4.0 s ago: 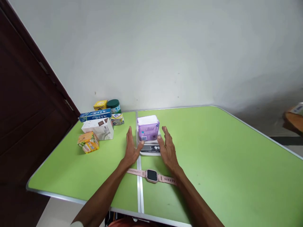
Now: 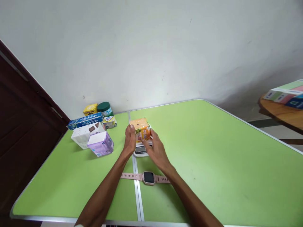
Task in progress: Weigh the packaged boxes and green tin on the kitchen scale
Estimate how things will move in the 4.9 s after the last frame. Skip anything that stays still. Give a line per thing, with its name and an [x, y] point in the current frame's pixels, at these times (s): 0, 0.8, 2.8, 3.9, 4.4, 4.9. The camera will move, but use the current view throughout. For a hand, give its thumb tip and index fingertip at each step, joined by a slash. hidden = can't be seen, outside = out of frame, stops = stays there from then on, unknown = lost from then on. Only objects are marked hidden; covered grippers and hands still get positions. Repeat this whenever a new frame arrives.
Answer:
purple tissue pack: [100, 144] [100, 144] [100, 144] [119, 130] [142, 128] [142, 128]
orange tissue pack: [141, 129] [169, 103] stops
left hand: [129, 126]/[132, 124] [123, 136]/[121, 131] [173, 113]/[161, 105] [119, 140]/[115, 133] [127, 137]/[123, 131] [120, 137]/[117, 134]
right hand: [144, 138]/[150, 127] [163, 138]/[162, 129] [173, 113]/[178, 108] [127, 138]/[130, 122] [161, 128]/[162, 123] [164, 130]/[165, 127]

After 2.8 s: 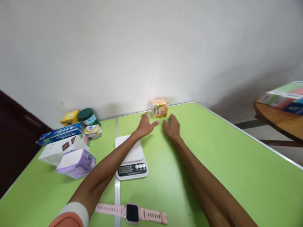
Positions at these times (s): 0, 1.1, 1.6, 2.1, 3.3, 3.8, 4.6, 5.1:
purple tissue pack: [77, 163] [96, 149] [125, 144] [125, 144] [190, 121] [178, 104] [175, 107] [175, 107]
left hand: [161, 123]/[150, 112] [94, 164]/[93, 151] [106, 156]/[104, 145] [100, 156]/[99, 148] [199, 131]/[179, 117] [164, 107]/[153, 104] [98, 162]/[97, 149] [50, 163]/[50, 159]
right hand: [163, 120]/[168, 114] [104, 160]/[108, 139] [146, 145]/[149, 135] [151, 145]/[153, 139] [179, 126]/[202, 120] [176, 114]/[185, 106] [149, 131]/[154, 125] [74, 159]/[80, 140]

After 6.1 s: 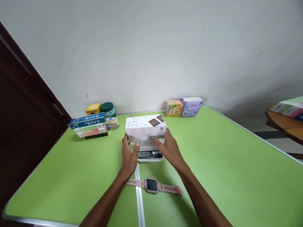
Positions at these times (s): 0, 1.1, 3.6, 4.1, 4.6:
large white carton: [146, 131] [189, 110] stops
blue toothpaste box: [88, 120] [88, 120] [88, 120] [93, 121] [99, 125]
left hand: [137, 142]/[128, 132] [132, 140]/[125, 130] [72, 131]/[70, 131] [77, 126]/[80, 126] [83, 134]/[84, 133]
right hand: [153, 137]/[155, 128] [163, 139]/[164, 130] [100, 123]/[107, 116] unknown

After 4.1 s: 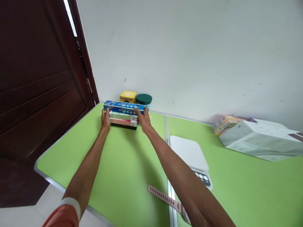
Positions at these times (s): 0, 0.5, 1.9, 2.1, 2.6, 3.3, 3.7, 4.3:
blue toothpaste box: [125, 108] [135, 116] [189, 149] [189, 149] [204, 154] [275, 167] [271, 158] [277, 161]
left hand: [107, 108]/[108, 109] [115, 119]/[114, 118] [160, 143]/[153, 134] [159, 144]/[153, 134] [186, 158]/[174, 139] [257, 174]/[223, 150] [252, 164]/[222, 143] [270, 206]/[230, 158]

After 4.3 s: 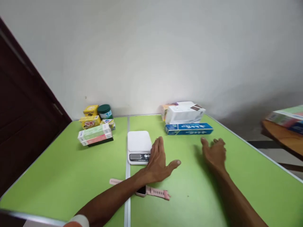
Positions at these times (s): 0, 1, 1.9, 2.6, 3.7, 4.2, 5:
light green toothpaste box: [94, 132] [97, 128] [138, 141] [140, 140] [188, 125] stops
pink toothpaste box: [97, 139] [97, 139] [97, 139] [97, 139] [97, 139] [97, 139] [114, 131]
left hand: [175, 159]/[158, 137] [88, 139]/[80, 132] [108, 144]/[112, 139] [126, 152]/[123, 139] [182, 137]/[166, 123] [88, 140]/[75, 139] [105, 146]/[99, 134]

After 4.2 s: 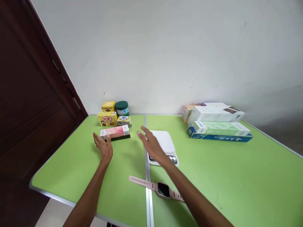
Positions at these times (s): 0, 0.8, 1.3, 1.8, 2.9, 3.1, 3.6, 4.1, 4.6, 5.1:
pink toothpaste box: [115, 132] [136, 128] [160, 141] [160, 141] [224, 123] stops
slim black and white box: [118, 137] [118, 137] [118, 137] [118, 137] [118, 137] [118, 137] [118, 137] [116, 135] [141, 131] [166, 141]
left hand: [108, 134]/[94, 133] [126, 142]/[118, 130] [145, 150]/[136, 137] [142, 151]/[135, 137] [221, 131]/[199, 116] [221, 129]/[200, 115] [130, 136]/[116, 126] [108, 134]/[103, 134] [127, 144]/[119, 130] [150, 149]/[139, 133]
right hand: [138, 131]/[140, 125] [145, 130]/[153, 122] [185, 146]/[182, 141] [191, 146]/[183, 142] [253, 122]/[251, 121] [247, 120]/[254, 121] [173, 135]/[172, 127] [121, 135]/[129, 132] [151, 135]/[159, 127] [188, 147]/[186, 140]

